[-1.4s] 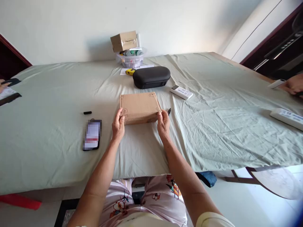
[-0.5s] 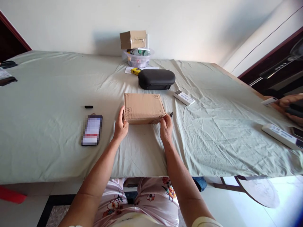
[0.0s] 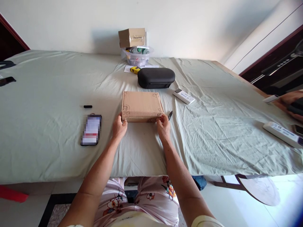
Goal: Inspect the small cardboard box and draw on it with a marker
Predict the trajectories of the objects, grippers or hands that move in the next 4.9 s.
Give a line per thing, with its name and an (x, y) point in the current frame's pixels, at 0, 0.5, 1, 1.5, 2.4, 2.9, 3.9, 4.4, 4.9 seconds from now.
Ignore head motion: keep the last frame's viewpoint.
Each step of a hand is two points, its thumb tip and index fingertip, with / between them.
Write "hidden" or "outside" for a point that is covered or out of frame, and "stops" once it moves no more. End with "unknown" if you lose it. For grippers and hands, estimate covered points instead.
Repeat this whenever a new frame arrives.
small cardboard box with scribbles: (142, 107) (136, 106) (138, 104) (139, 105) (140, 104) (142, 105) stops
left hand: (124, 121)/(124, 117) (121, 116)/(115, 110) (135, 118)/(126, 112) (136, 122)/(126, 111) (134, 120)/(132, 111) (131, 118)/(128, 109) (130, 117)/(125, 110) (128, 116)/(124, 108) unknown
right hand: (157, 119)/(157, 114) (150, 119)/(153, 120) (138, 126)/(139, 126) (151, 122)/(151, 115) (152, 118)/(155, 107) (159, 116)/(156, 111) (138, 125)/(146, 112) (150, 124)/(162, 107) (144, 125)/(146, 115)

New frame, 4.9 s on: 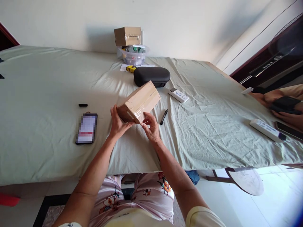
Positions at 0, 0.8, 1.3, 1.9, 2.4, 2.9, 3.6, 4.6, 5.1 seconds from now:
small cardboard box with scribbles: (140, 103) (144, 107) (140, 111) (126, 106) (137, 104) (137, 105) (136, 103) (129, 101) (130, 100)
right hand: (140, 123)/(141, 112) (159, 112)/(166, 106) (164, 111)/(160, 115) (151, 114)/(148, 111) (153, 114)/(159, 107) (137, 121)/(160, 106) (156, 113)/(157, 114) (138, 124)/(142, 125) (136, 125)/(140, 125)

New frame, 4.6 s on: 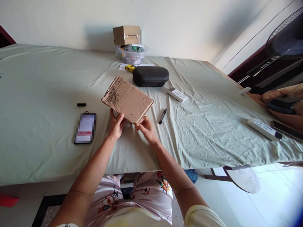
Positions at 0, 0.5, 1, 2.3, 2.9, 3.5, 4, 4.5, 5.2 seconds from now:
small cardboard box with scribbles: (128, 100) (128, 99) (131, 99) (130, 105) (129, 100) (135, 104) (133, 104) (131, 104) (129, 103)
left hand: (123, 113)/(113, 103) (134, 121)/(116, 105) (131, 121)/(117, 102) (115, 111)/(121, 106) (111, 113)/(122, 106) (133, 120)/(119, 102) (134, 121)/(117, 103) (132, 120)/(114, 104) (131, 119)/(114, 106)
right hand: (136, 123)/(140, 124) (135, 124)/(139, 125) (151, 112)/(152, 115) (146, 116)/(147, 117) (147, 116)/(146, 112) (149, 114)/(149, 114) (138, 119)/(147, 114) (137, 120)/(144, 115) (143, 119)/(143, 116)

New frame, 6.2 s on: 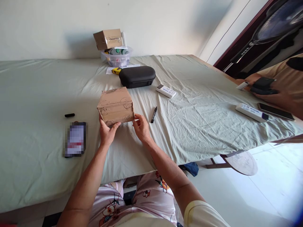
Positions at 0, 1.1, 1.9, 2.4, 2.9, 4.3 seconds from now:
small cardboard box with scribbles: (116, 107) (122, 107) (124, 108) (118, 107) stops
black marker pen: (154, 115) (154, 115) (154, 115) (154, 115) (145, 114) (137, 122)
left hand: (120, 122)/(102, 111) (122, 125)/(106, 111) (122, 124)/(108, 112) (117, 122)/(105, 112) stops
right hand: (133, 121)/(132, 115) (137, 116)/(143, 103) (136, 117)/(137, 110) (146, 113)/(146, 109) (144, 119)/(142, 118) (139, 123)/(137, 121)

